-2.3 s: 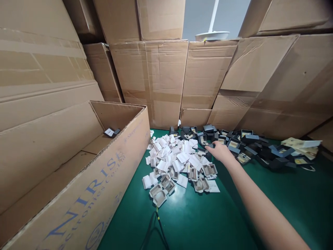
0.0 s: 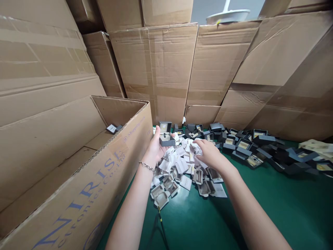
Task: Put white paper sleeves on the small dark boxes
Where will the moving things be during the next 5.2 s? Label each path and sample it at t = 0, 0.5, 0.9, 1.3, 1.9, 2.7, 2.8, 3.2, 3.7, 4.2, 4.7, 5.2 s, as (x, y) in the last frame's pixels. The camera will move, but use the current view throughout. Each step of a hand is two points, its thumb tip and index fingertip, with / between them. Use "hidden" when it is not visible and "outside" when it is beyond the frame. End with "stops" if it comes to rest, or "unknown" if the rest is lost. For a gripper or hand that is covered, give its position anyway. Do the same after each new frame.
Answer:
small dark hinged box: (166, 135) (169, 137) (178, 139) (188, 144) (189, 145) (192, 151) (190, 151) (183, 146) (184, 149) (186, 147) (175, 140) (175, 140)
white folded paper insert: hidden (196, 154) (194, 143) (189, 144) (187, 147) (191, 147) (190, 146) (183, 144) (182, 147) (178, 143) (174, 139) (174, 138)
left hand: (158, 126)/(168, 130) (160, 128)/(174, 133) (170, 130)/(181, 132) (180, 134)/(191, 135) (181, 136)/(193, 140) (194, 151)/(195, 143) (193, 148)/(193, 144) (174, 131)/(188, 133) (176, 132)/(189, 136) (184, 136)/(189, 137) (168, 131)/(178, 131) (167, 130)/(180, 132)
right hand: (200, 154)/(193, 145) (194, 159)/(191, 161) (201, 138)/(200, 139) (194, 139)/(193, 139) (192, 141)/(191, 143) (192, 143)/(191, 144) (192, 143)/(191, 143) (191, 144)/(188, 142) (185, 149)/(183, 147) (186, 149)/(183, 146) (204, 153)/(201, 154) unknown

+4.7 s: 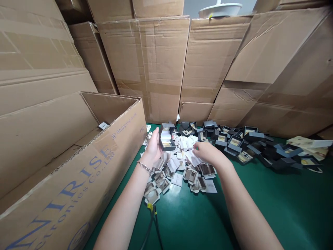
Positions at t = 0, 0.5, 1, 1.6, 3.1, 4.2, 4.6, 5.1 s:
small dark hinged box: (167, 138) (167, 137) (172, 138) (176, 140) (184, 148) (173, 137) (172, 137) (158, 132)
white folded paper insert: (166, 136) (166, 135) (171, 139) (175, 141) (182, 149) (172, 138) (172, 138) (159, 133)
white folded paper insert: hidden hidden (191, 133) (190, 134) (186, 141) (172, 130) (172, 130) (153, 126)
white paper sleeve with flaps: hidden hidden hidden hidden hidden hidden (186, 170) (176, 141)
left hand: (159, 128)/(170, 128) (158, 127)/(172, 129) (162, 130)/(176, 132) (168, 132)/(183, 135) (179, 139)/(190, 141) (165, 131)/(176, 130) (165, 131)/(176, 131) (153, 131)/(161, 126)

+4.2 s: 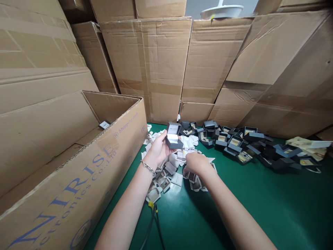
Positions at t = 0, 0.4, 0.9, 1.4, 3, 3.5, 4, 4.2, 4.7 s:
small dark hinged box: (174, 136) (173, 136) (160, 131) (150, 131) (177, 133) (177, 134) (177, 133) (179, 134) (182, 137)
white folded paper insert: (173, 138) (173, 137) (160, 133) (151, 133) hidden hidden hidden hidden hidden
white folded paper insert: (173, 129) (173, 129) (154, 125) (144, 126) hidden hidden hidden hidden hidden
white paper sleeve with flaps: hidden (187, 169) (177, 141) (165, 142) (182, 134) (182, 135) (180, 134) (182, 135) (184, 140)
left hand: (167, 131)/(177, 130) (166, 131)/(177, 130) (154, 130)/(162, 126) (146, 131)/(155, 125) (170, 130)/(164, 123) (171, 130)/(163, 123) (169, 129)/(163, 123) (173, 130)/(164, 124) (177, 134)/(167, 127)
right hand: (187, 171)/(188, 164) (188, 171)/(186, 169) (179, 139)/(183, 137) (164, 153)/(166, 146) (179, 142)/(183, 128) (179, 141)/(183, 130) (182, 140)/(187, 126) (183, 138)/(188, 126) (182, 140)/(183, 139)

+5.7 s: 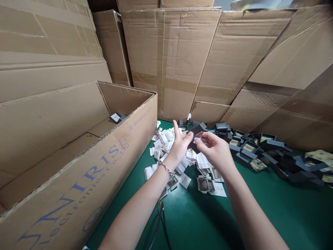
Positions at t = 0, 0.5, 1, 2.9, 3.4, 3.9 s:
white paper sleeve with flaps: (198, 138) (197, 137) (199, 141) (188, 138) (193, 145) (200, 152)
left hand: (191, 131)/(174, 123) (192, 131)/(173, 122) (195, 132)/(172, 121) (187, 129)/(177, 118) (194, 139)/(188, 124) (203, 145)/(197, 126)
right hand: (196, 142)/(196, 138) (196, 141)/(197, 134) (197, 143)/(196, 140) (186, 148)/(186, 137) (198, 138)/(200, 149) (199, 141)/(207, 151)

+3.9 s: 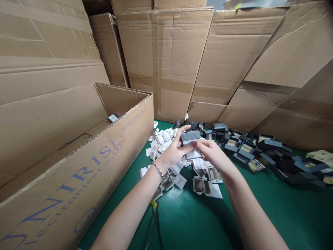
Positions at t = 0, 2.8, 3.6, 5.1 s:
small dark hinged box: hidden (229, 143) (166, 129) (181, 137)
left hand: (196, 145)/(191, 127) (161, 140)/(166, 140) (170, 128)/(172, 128) (186, 145)/(186, 136)
right hand: (192, 142)/(201, 152) (224, 142)/(225, 138) (187, 138)/(183, 128) (184, 137)/(182, 137)

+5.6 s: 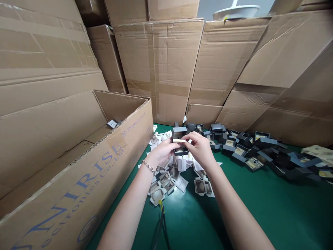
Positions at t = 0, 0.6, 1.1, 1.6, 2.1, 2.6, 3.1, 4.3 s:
small dark hinged box: (180, 140) (179, 142) (180, 144) (185, 147) (176, 138) (171, 134) (173, 133) (175, 134)
white folded paper insert: (180, 141) (179, 142) (180, 143) (177, 140) (175, 136) (170, 132) (172, 132) hidden
white folded paper insert: hidden hidden hidden hidden hidden (185, 136) (189, 133) (176, 136)
left hand: (182, 145)/(184, 140) (182, 148)/(184, 139) (181, 149)/(186, 140) (184, 151)/(189, 144) (181, 141)/(182, 137) (175, 137)/(175, 134) (175, 135)/(177, 131) (174, 131)/(177, 133)
right hand: (184, 141)/(180, 142) (184, 144)/(182, 144) (179, 141)/(180, 140) (182, 142)/(185, 143) (187, 136)/(185, 134) (188, 137)/(187, 133) (194, 136)/(189, 134) (180, 142)/(177, 141)

